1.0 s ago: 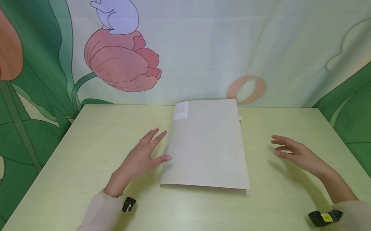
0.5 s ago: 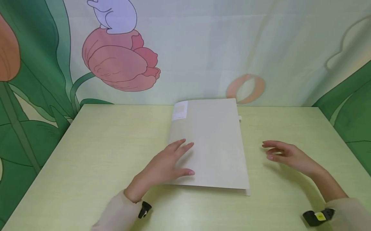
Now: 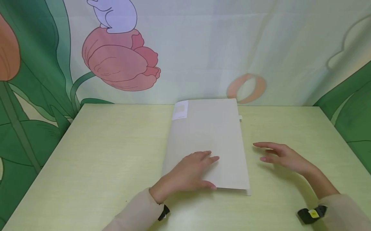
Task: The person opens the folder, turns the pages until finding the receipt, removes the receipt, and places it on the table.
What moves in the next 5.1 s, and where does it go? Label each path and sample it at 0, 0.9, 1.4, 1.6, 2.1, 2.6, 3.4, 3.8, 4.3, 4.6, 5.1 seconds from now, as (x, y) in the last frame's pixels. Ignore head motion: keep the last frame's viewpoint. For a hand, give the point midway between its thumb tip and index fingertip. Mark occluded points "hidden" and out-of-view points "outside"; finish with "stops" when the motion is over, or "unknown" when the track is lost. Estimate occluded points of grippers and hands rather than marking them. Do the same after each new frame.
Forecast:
beige plastic folder: (205, 142) (205, 144) (205, 144) (205, 144) (205, 144) (205, 143) (204, 136) (199, 126) (174, 122) (161, 120) (138, 116)
left hand: (214, 168) (214, 173) (214, 174) (214, 174) (214, 173) (214, 171) (202, 164) (190, 155) (166, 132) (140, 124) (107, 125)
right hand: (252, 148) (243, 153) (242, 153) unknown

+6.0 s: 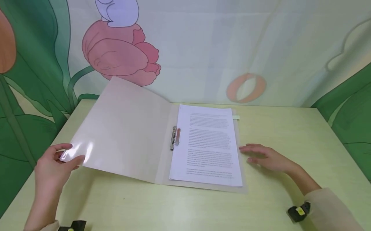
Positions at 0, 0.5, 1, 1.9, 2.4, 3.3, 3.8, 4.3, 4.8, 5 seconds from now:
beige plastic folder: (124, 130) (125, 137) (127, 140) stops
left hand: (87, 149) (90, 160) (101, 165) (145, 156) (160, 159) stops
right hand: (239, 152) (239, 151) (240, 151) (240, 152) (240, 148) (238, 142) (237, 142) (237, 141) stops

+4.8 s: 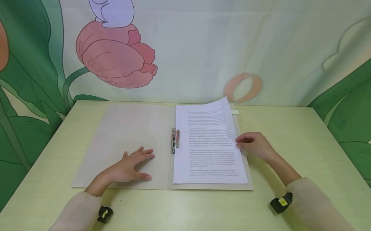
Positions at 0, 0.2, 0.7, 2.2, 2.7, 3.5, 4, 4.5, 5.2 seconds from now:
white printed page: (208, 142) (208, 141) (209, 142) (198, 140) (191, 141) (179, 144) (171, 144) (163, 145) (157, 147)
right hand: (233, 141) (231, 141) (224, 139) (204, 142) (199, 141) (190, 144) (186, 148) (185, 150) (212, 148)

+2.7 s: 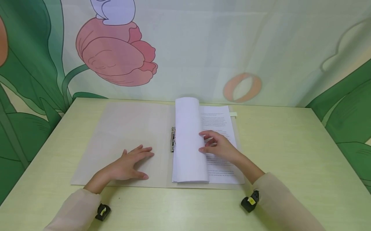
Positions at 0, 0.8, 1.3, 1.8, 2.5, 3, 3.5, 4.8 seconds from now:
white printed page: (190, 140) (179, 143) (170, 143) (163, 144) (158, 144) (156, 145) (155, 144) (153, 143)
white printed page: (216, 127) (216, 127) (216, 127) (216, 127) (216, 127) (216, 127) (209, 144) (208, 144)
left hand: (154, 161) (151, 151) (154, 148) (155, 155) (148, 156) (142, 157) (141, 155) unknown
right hand: (198, 140) (189, 143) (185, 147) (184, 149) (211, 147) (226, 145) (230, 144) (230, 144)

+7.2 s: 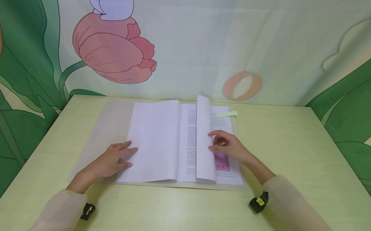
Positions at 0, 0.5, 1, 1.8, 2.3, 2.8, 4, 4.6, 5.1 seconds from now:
white printed page: (203, 138) (188, 138) (175, 138) (162, 139) (157, 139) (155, 139) stops
pink paper receipt: (221, 162) (221, 162) (221, 162) (221, 162) (221, 162) (221, 162) (221, 162) (206, 156) (206, 156)
right hand: (207, 140) (198, 141) (190, 142) (181, 146) (178, 149) (184, 147) (221, 148) stops

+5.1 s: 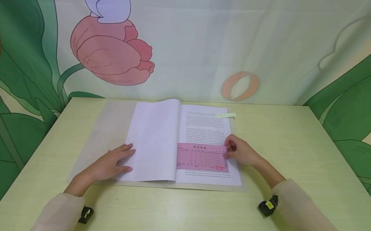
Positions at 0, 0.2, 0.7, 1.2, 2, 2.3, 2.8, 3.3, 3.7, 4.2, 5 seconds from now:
pink paper receipt: (202, 157) (203, 157) (206, 157) (210, 155) (229, 146) (237, 142) (257, 140) (271, 147) (273, 144) stops
right hand: (222, 148) (222, 148) (224, 145) (228, 143) (246, 137) (254, 134) (272, 132) (282, 135) (285, 135) (286, 135) (282, 140)

